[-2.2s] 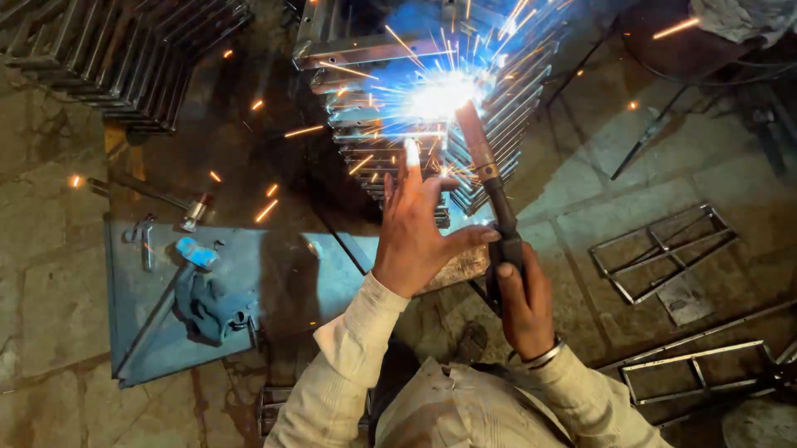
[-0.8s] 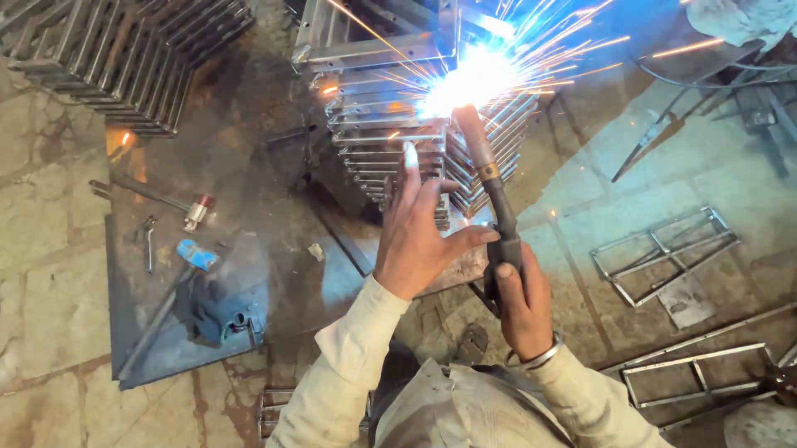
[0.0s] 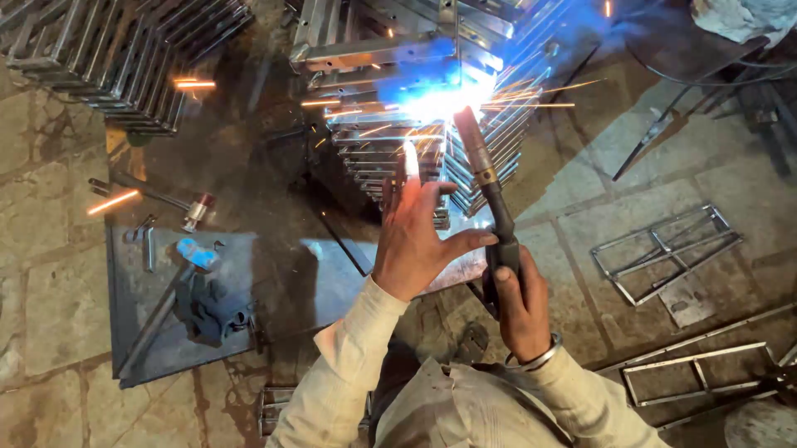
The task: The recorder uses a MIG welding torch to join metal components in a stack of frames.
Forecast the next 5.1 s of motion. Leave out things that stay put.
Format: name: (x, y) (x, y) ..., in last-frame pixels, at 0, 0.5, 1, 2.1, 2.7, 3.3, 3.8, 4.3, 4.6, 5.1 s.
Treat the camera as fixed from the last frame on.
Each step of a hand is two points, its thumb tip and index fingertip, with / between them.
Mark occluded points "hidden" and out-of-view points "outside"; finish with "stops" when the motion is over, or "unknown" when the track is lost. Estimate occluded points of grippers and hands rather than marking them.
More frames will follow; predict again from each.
MIG welding torch with black handle: (497, 205) (494, 210) (493, 209) (495, 211) (494, 212) (495, 215) (502, 223) (528, 239) (540, 242) (518, 229)
left hand: (493, 241)/(447, 191) (490, 245)/(450, 178) (489, 245)/(441, 194) (491, 246)/(449, 191) (489, 244)/(448, 197) (489, 249)/(449, 193) (485, 246)/(450, 193) (496, 252)/(465, 197) (503, 241)/(476, 185) (508, 256)/(474, 195)
right hand: (502, 266)/(493, 259) (500, 271)/(491, 256) (498, 273)/(493, 254) (497, 270)/(491, 260) (497, 272)/(490, 264) (500, 275)/(492, 266) (509, 282)/(498, 270) (525, 296)/(514, 289) (531, 298)/(521, 289) (512, 283)/(504, 274)

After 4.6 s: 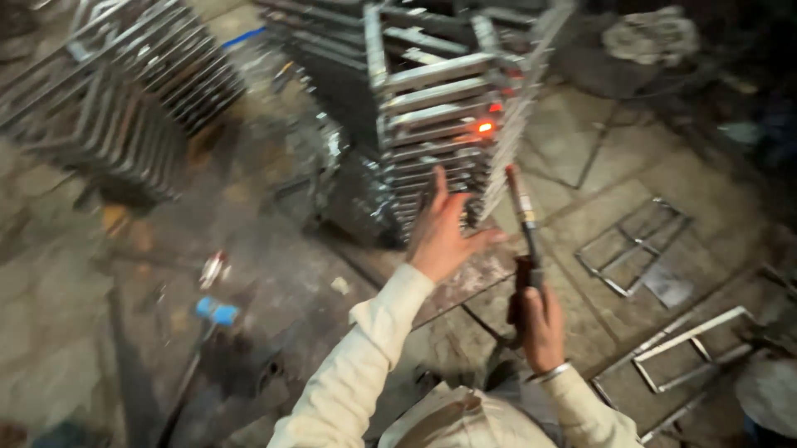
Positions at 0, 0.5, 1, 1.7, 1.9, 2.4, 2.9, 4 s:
MIG welding torch with black handle: (532, 240) (512, 229) (513, 230) (512, 227) (512, 228) (509, 231) (509, 233) (503, 234)
left hand: (501, 238)/(471, 192) (507, 250)/(470, 202) (514, 252)/(476, 207) (514, 249)/(473, 205) (515, 246)/(474, 204) (513, 248)/(475, 210) (511, 250)/(464, 216) (506, 252)/(465, 214)
right hand: (531, 292)/(520, 286) (513, 278)/(504, 272) (516, 273)/(503, 272) (516, 270)/(503, 264) (514, 270)/(502, 262) (512, 273)/(501, 264) (512, 275)/(499, 269) (506, 276)/(493, 275)

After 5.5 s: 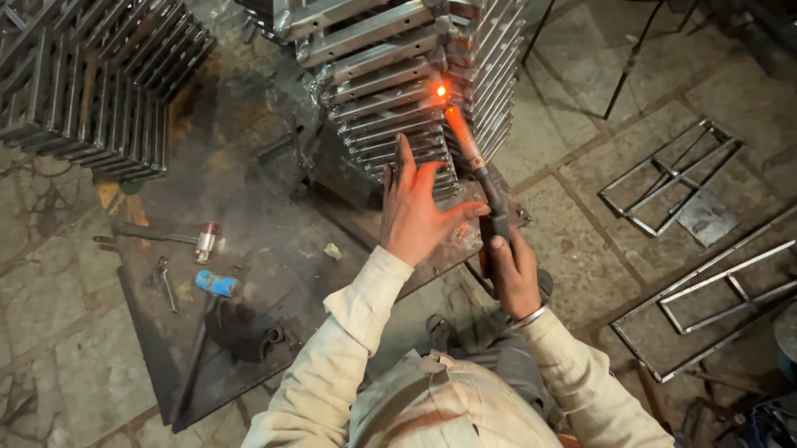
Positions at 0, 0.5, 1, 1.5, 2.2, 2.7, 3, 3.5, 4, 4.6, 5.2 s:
MIG welding torch with black handle: (489, 190) (488, 190) (487, 193) (486, 194) (485, 197) (484, 199) (485, 201) (485, 207) (484, 209) stops
left hand: (483, 212)/(440, 165) (484, 209)/(433, 167) (482, 211)/(440, 170) (480, 211)/(440, 174) (480, 215)/(440, 176) (480, 218)/(440, 178) (480, 217)/(438, 175) (480, 221)/(435, 172) (481, 225)/(437, 177) (480, 225)/(438, 184) (478, 227)/(437, 183)
right hand: (499, 239)/(487, 236) (496, 236)/(487, 234) (494, 238)/(485, 238) (492, 240)/(482, 236) (491, 244)/(482, 236) (490, 245)/(481, 239) (491, 247)/(481, 239) (492, 252)/(483, 240) stops

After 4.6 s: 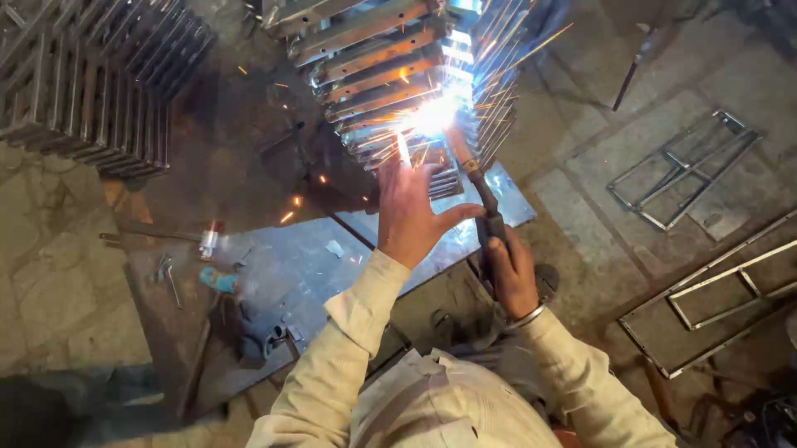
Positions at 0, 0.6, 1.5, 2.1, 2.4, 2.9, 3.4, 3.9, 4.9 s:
MIG welding torch with black handle: (487, 197) (485, 198) (483, 200) (483, 202) (482, 196) (478, 199) (477, 200) (476, 203) (475, 208)
left hand: (480, 212)/(437, 170) (479, 214)/(436, 169) (479, 215)/(431, 169) (476, 217)/(430, 173) (477, 218)/(432, 172) (472, 212)/(426, 167) (470, 216)/(424, 170) (470, 215)/(420, 172) (471, 224)/(425, 181)
right hand: (493, 241)/(488, 232) (491, 241)/(482, 231) (490, 241)/(479, 235) (492, 243)/(480, 235) (489, 244)/(476, 237) (489, 244)/(480, 243) (486, 242)/(478, 237) (485, 248)/(479, 242) (483, 251)/(472, 246)

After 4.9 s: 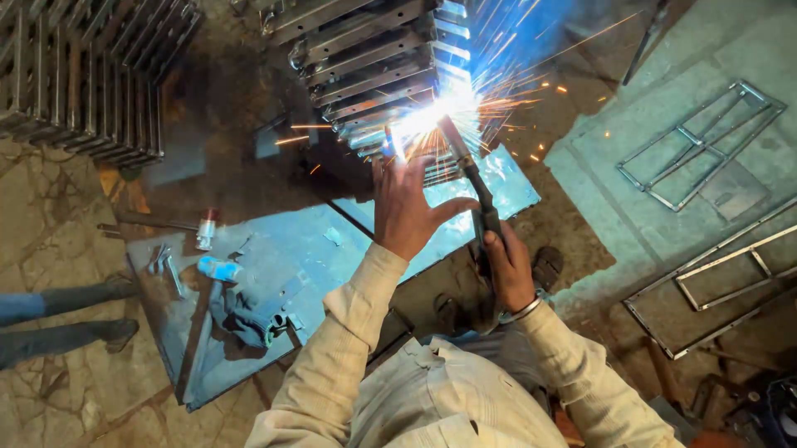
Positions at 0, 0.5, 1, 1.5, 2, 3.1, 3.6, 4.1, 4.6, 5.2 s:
MIG welding torch with black handle: (482, 189) (478, 193) (477, 195) (474, 196) (472, 200) (469, 206) (468, 211) (467, 220) stops
left hand: (477, 207)/(429, 161) (473, 208)/(427, 161) (470, 207)/(426, 163) (467, 209)/(423, 169) (464, 213)/(418, 174) (462, 218)/(417, 177) (462, 219)/(417, 177) (462, 225)/(422, 177) (463, 225)/(419, 176) (458, 225)/(417, 181)
right hand: (490, 234)/(478, 229) (488, 236)/(479, 224) (487, 240)/(481, 227) (484, 237)/(475, 239) (481, 241)/(471, 241) (478, 244)/(468, 254) (476, 251)/(468, 249) (477, 257)/(471, 258) (477, 257)/(472, 250) (472, 255)/(465, 252)

